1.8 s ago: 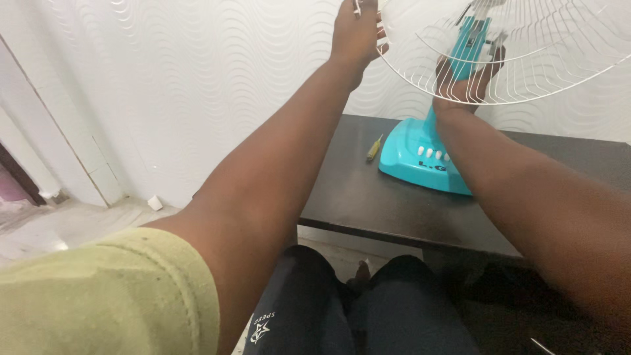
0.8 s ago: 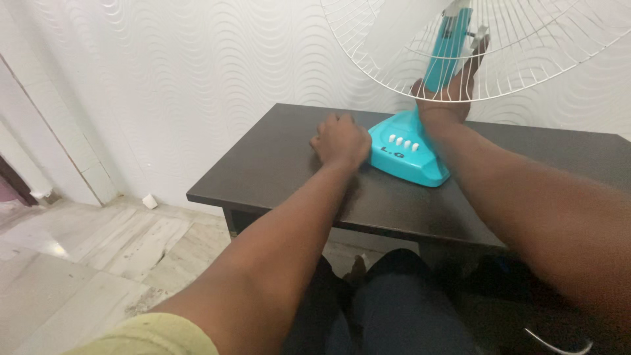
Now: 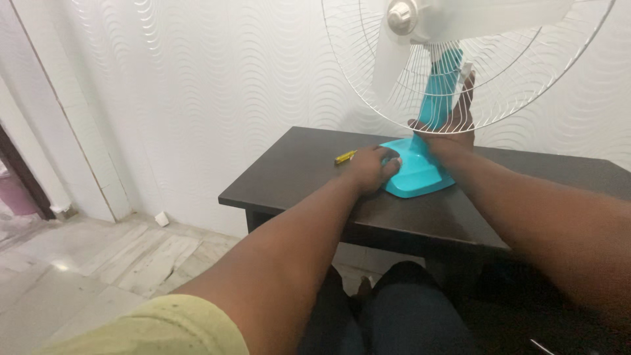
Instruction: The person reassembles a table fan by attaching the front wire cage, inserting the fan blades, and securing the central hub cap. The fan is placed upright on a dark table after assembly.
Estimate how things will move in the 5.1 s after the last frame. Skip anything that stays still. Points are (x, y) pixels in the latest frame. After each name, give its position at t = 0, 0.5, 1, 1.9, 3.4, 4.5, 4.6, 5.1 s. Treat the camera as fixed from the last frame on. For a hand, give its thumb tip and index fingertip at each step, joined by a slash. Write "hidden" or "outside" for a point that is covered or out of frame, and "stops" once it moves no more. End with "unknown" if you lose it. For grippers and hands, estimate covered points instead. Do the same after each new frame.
left hand: (399, 162)/(396, 157) (500, 121)/(481, 80) (411, 135)/(407, 131) (411, 143)/(407, 133) (409, 153)/(412, 144) (415, 150)/(417, 140) stops
right hand: (412, 124)/(467, 78) (410, 136)/(464, 93) (416, 140)/(457, 112) (409, 147)/(461, 129) (453, 69)/(467, 69) (444, 74)/(447, 98) (446, 71)/(447, 94) (448, 82)/(452, 101)

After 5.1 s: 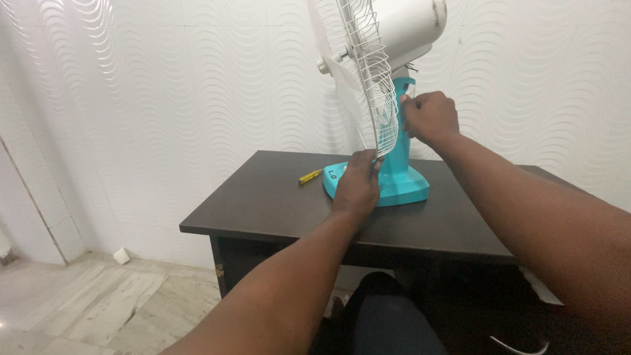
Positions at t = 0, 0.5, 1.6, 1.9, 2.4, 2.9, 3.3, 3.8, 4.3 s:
right hand: (401, 99)/(407, 117) (401, 109)/(406, 92) (401, 119)/(411, 118) (409, 113)/(408, 104) (402, 102)/(414, 91) (413, 98)/(418, 102) (404, 101)/(416, 105) (401, 96)/(410, 117) (384, 174)/(403, 176)

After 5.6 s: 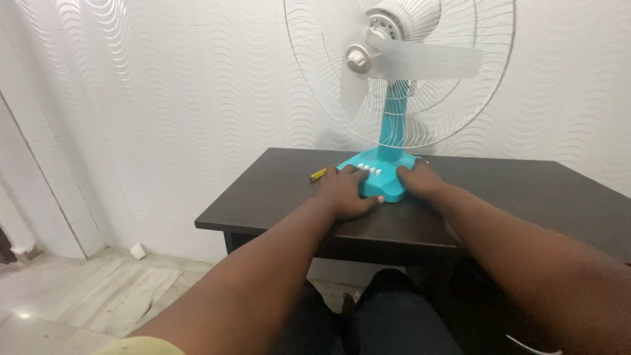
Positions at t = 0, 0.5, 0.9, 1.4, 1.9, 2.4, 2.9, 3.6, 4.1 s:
left hand: (380, 203)/(367, 171) (384, 198)/(385, 180) (385, 198)/(383, 179) (386, 200)/(384, 181) (385, 197)/(385, 179) (381, 185)/(376, 165) (298, 173)/(327, 161) (299, 169)/(332, 156) (298, 167)/(332, 156)
right hand: (400, 169)/(411, 166) (397, 180)/(420, 176) (397, 184)/(404, 170) (401, 187)/(401, 173) (401, 191)/(404, 172) (401, 188)/(406, 173) (462, 163)/(414, 159) (470, 175)/(418, 165) (471, 177)/(418, 165)

